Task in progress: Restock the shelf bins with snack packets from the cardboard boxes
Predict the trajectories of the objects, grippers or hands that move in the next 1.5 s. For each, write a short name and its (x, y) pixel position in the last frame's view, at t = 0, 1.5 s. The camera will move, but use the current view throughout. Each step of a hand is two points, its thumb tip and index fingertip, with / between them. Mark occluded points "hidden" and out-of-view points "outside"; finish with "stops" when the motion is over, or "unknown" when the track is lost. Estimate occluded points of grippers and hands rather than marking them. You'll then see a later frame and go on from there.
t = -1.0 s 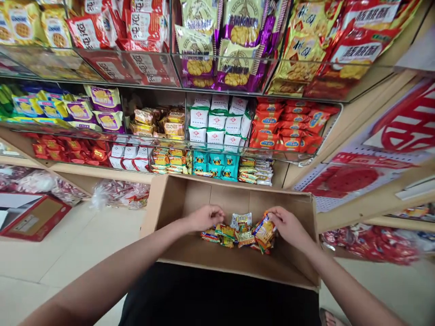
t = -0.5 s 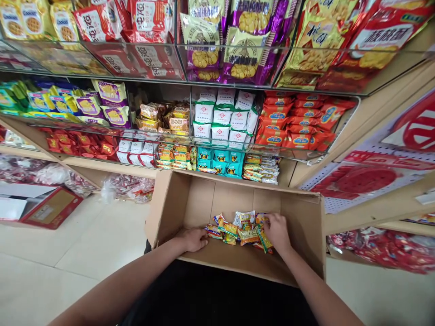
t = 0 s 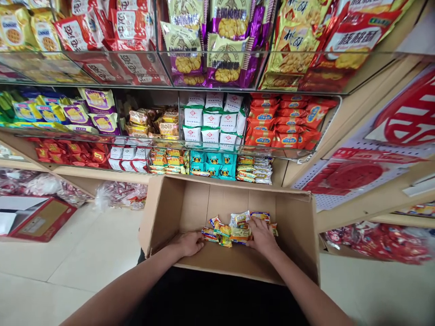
left hand: (202, 246)/(205, 244) (221, 226)/(219, 224)
right hand: (252, 242)/(249, 223) (266, 238)/(266, 234)

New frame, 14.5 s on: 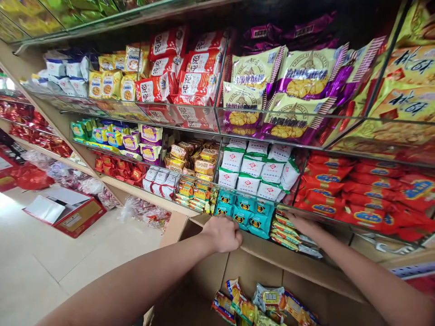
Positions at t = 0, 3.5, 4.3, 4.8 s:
orange and blue snack packet: (297, 310) hidden outside outside
left hand: (238, 234)/(234, 236) (239, 231)/(236, 232) (243, 230)/(239, 227) (244, 229)/(238, 227)
right hand: (282, 215)/(282, 209) outside/(280, 322) outside outside

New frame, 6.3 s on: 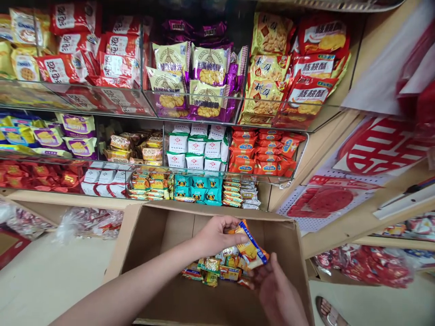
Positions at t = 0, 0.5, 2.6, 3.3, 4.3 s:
orange and blue snack packet: (251, 245) (240, 261) hidden hidden hidden
orange and blue snack packet: (244, 263) (244, 263) (244, 263) hidden (259, 236)
left hand: (251, 241)/(248, 235) (246, 269)/(244, 237) (201, 204)/(201, 203) (200, 205)/(198, 205) (225, 225)/(229, 217)
right hand: (271, 256)/(255, 257) (249, 269)/(252, 246) (251, 209)/(250, 207) unknown

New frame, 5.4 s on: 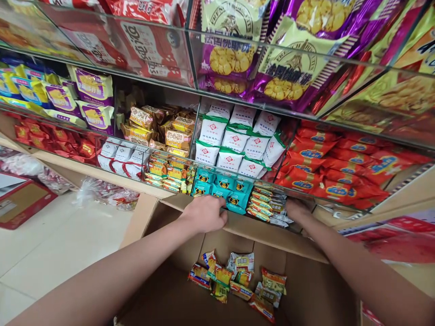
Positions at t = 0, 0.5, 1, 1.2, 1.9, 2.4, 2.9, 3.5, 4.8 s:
orange and blue snack packet: (210, 260) (210, 260) (210, 260) (210, 260) (210, 260) (213, 263) (218, 268) (240, 288) (244, 320)
right hand: (283, 207)/(285, 207) (280, 207)/(278, 209) (290, 210)/(288, 206) (299, 253)/(292, 242) (211, 258)/(214, 251) (210, 271)/(207, 259) (223, 261)/(221, 253) (248, 297)/(248, 285) (251, 316)/(256, 306)

